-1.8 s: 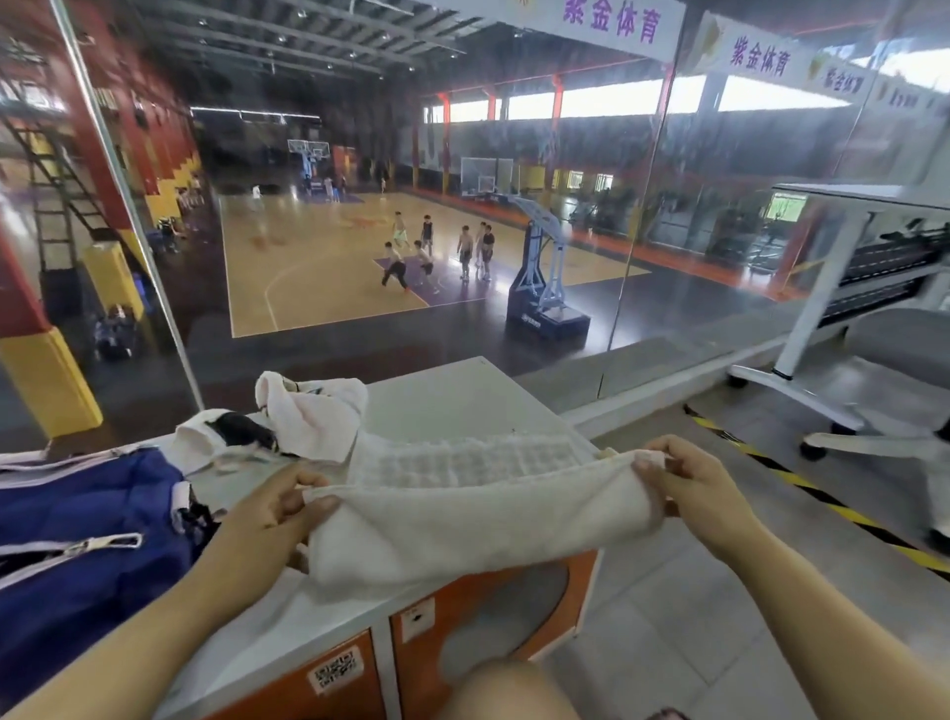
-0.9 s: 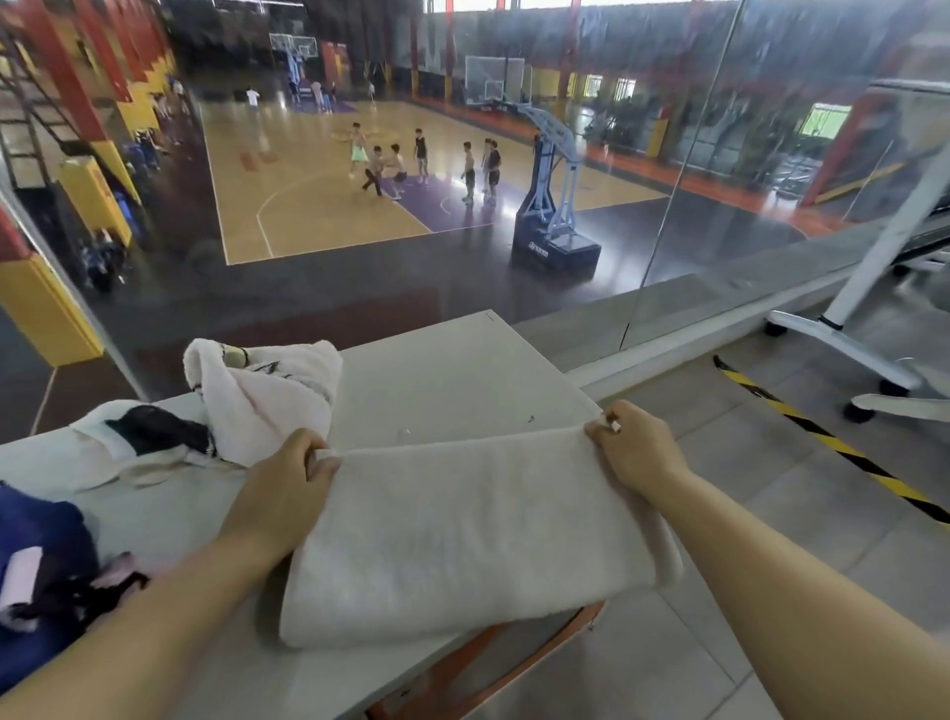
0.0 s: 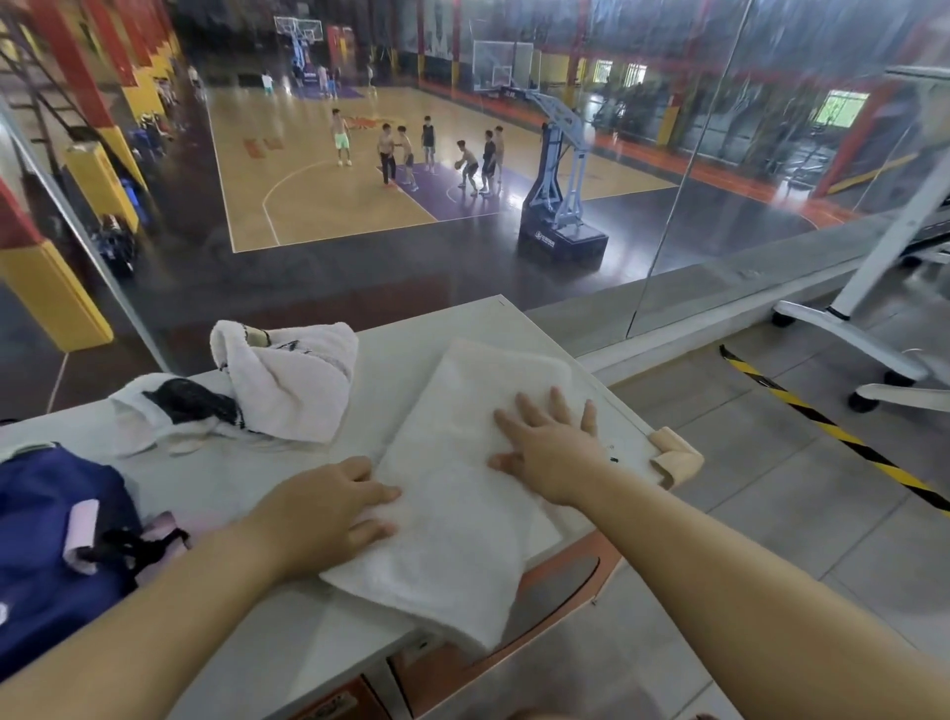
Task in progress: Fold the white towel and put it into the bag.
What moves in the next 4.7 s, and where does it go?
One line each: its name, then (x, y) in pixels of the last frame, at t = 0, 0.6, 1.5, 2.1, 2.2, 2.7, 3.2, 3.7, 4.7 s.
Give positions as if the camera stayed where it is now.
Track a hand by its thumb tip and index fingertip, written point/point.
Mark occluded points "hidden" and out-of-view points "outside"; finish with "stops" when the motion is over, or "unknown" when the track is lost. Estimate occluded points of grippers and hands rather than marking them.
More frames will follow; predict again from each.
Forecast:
plain white towel: (460, 490) (465, 483) (484, 451) (485, 461) (480, 461) (471, 480) (466, 489) (471, 507) (325, 579)
left hand: (404, 519)/(409, 483) (400, 555)/(441, 494) (443, 469)/(454, 443) (428, 456)/(404, 459) (422, 460)/(391, 452) (424, 545)/(446, 484) (434, 451)/(390, 464) (429, 514)/(419, 506) (235, 642)/(248, 558)
right hand: (492, 451)/(500, 407) (534, 592)/(495, 514) (554, 400)/(537, 417) (542, 417)/(571, 407) (521, 443)/(546, 404) (526, 504)/(527, 469) (525, 442)/(558, 459) (524, 455)/(547, 431) (387, 594)/(371, 513)

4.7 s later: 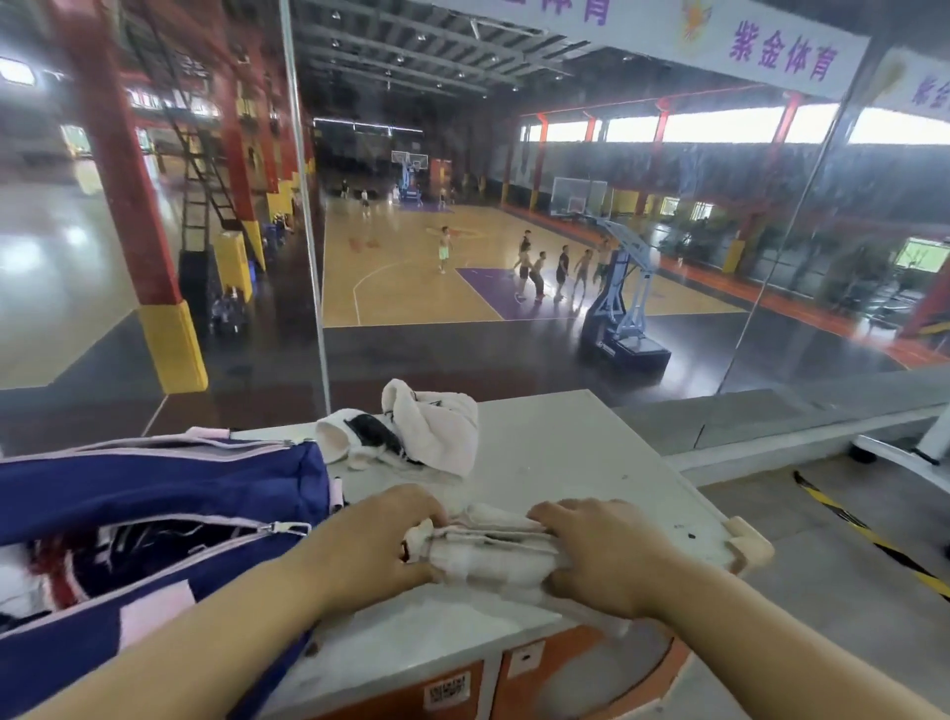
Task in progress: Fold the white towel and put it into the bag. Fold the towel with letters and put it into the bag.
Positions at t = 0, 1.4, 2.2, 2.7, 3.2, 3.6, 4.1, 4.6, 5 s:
plain white towel: (493, 552) outside outside outside outside hidden hidden hidden hidden
towel with black letters: (425, 428) (425, 428) (425, 428) (425, 428) (425, 428) (423, 423) (447, 449) (437, 477) (434, 439)
blue duffel bag with pink straps: (148, 557) (171, 611) (107, 619) outside (266, 491) stops
left hand: (455, 567)/(460, 520) outside outside outside (312, 445)/(314, 436) (409, 442)/(398, 460) (430, 444)/(418, 462) (430, 477)/(423, 440) (380, 403)/(377, 412)
right hand: (539, 565)/(525, 514) outside outside outside (413, 456)/(419, 457) (449, 455)/(451, 431) (445, 480)/(440, 473) (480, 458)/(497, 458) (518, 420)/(541, 429)

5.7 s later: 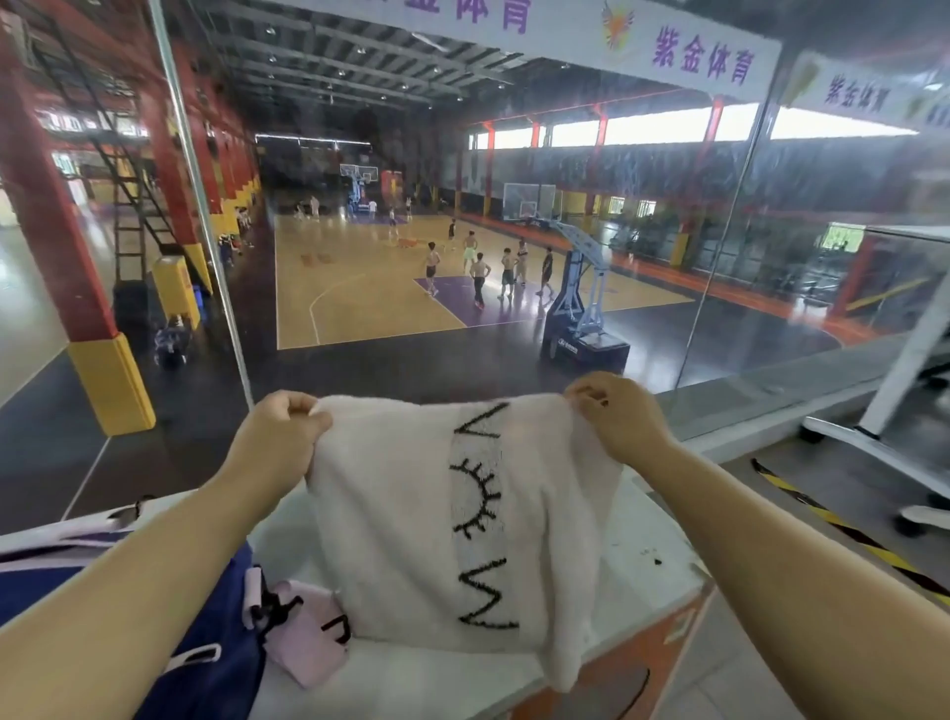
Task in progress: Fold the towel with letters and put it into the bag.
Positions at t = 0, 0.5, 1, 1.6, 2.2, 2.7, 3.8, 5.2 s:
towel with black letters: (463, 527) (442, 599) (453, 559) (478, 425) (468, 390) (480, 480) (485, 560) (483, 557)
left hand: (326, 407)/(322, 406) (347, 518)/(350, 514) (327, 439)/(336, 437) (272, 267)/(258, 211) (310, 266)/(314, 228) (343, 509)/(351, 485) (384, 458)/(379, 468) (386, 480)/(378, 492)
right hand: (575, 395)/(566, 394) (541, 537)/(562, 547) (601, 452)/(609, 474) (721, 218)/(724, 204) (640, 272)/(646, 227) (641, 474)/(637, 449) (564, 467)/(572, 448) (564, 478)/(575, 484)

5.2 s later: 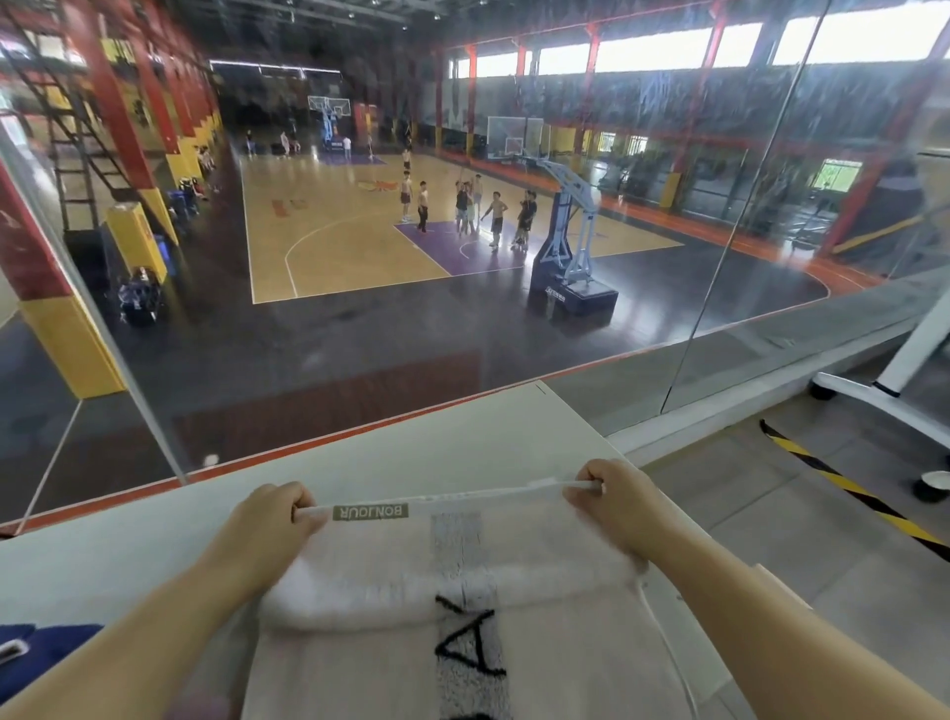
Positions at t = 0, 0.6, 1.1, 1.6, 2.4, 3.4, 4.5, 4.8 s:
towel with black letters: (463, 609) (461, 625) (470, 655) (483, 635) hidden (486, 397) (496, 604) (495, 598)
left hand: (323, 508)/(309, 530) (325, 533)/(313, 545) (225, 441)/(213, 458) unknown
right hand: (571, 489)/(587, 500) (574, 521)/(585, 521) (697, 444)/(732, 463) outside unknown

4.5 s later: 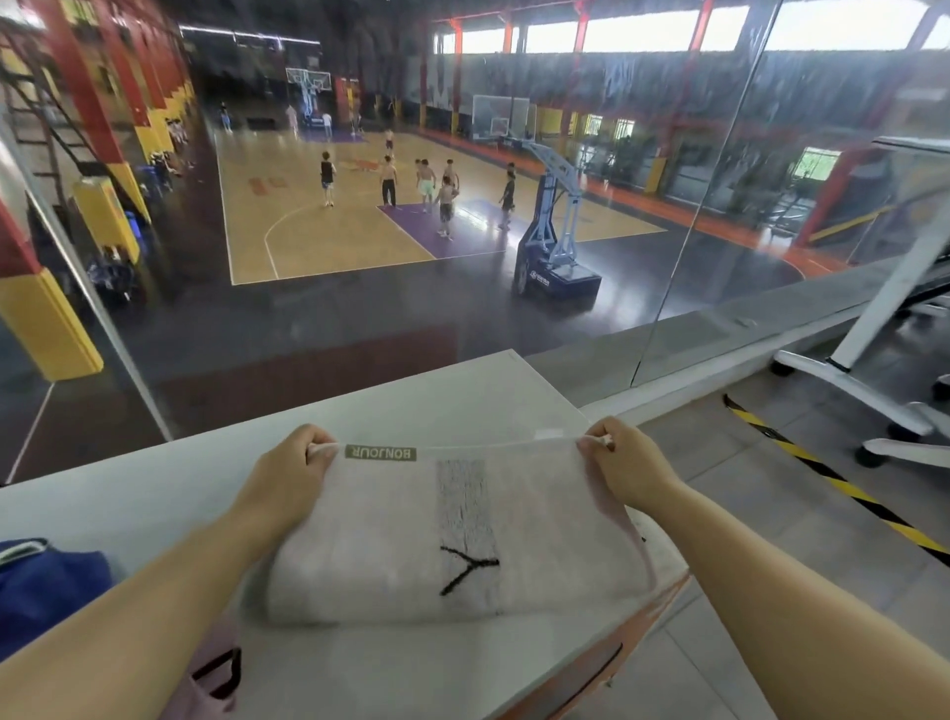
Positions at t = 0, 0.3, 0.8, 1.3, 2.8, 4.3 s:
towel with black letters: (460, 534) (461, 532) (454, 538) (448, 552) (452, 520) (450, 556)
left hand: (330, 444)/(333, 455) (341, 453)/(339, 453) (378, 494)/(392, 478) (391, 605)/(396, 566) (398, 491)/(404, 487) (400, 518)/(364, 548)
right hand: (587, 435)/(585, 449) (577, 443)/(579, 450) (484, 525)/(507, 538) (523, 554)/(490, 506) (520, 457)/(508, 485) (496, 521)/(537, 533)

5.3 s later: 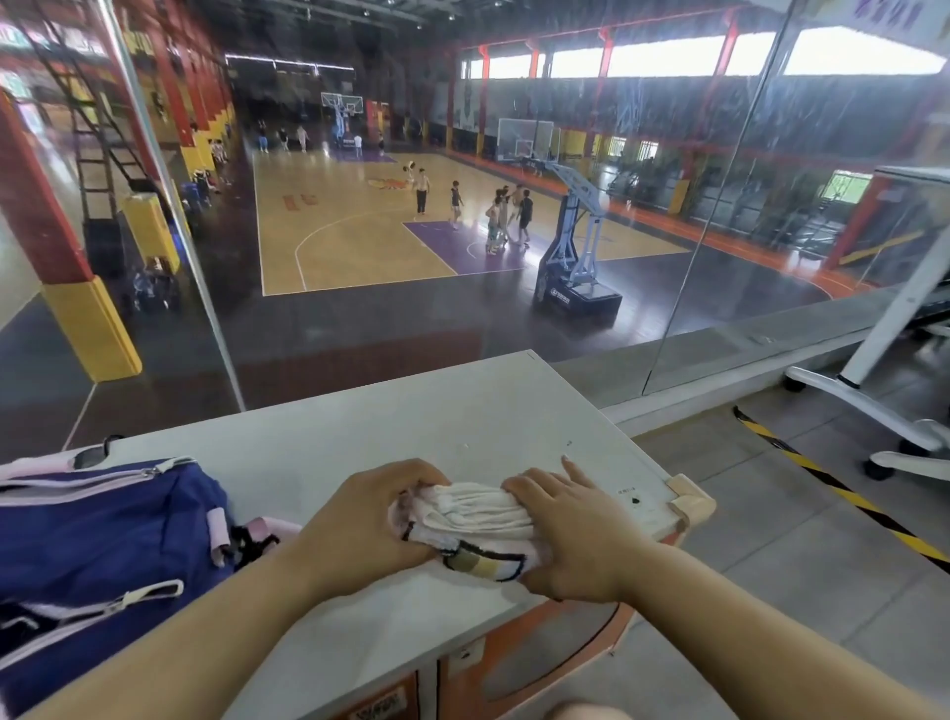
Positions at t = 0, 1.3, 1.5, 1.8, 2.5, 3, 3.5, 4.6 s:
towel with black letters: (468, 530) outside outside outside outside outside outside outside
blue duffel bag with pink straps: (104, 572) outside outside outside outside outside outside outside
left hand: (451, 543)/(452, 494) outside outside outside outside outside outside outside
right hand: (512, 568)/(492, 477) outside outside outside outside outside outside outside

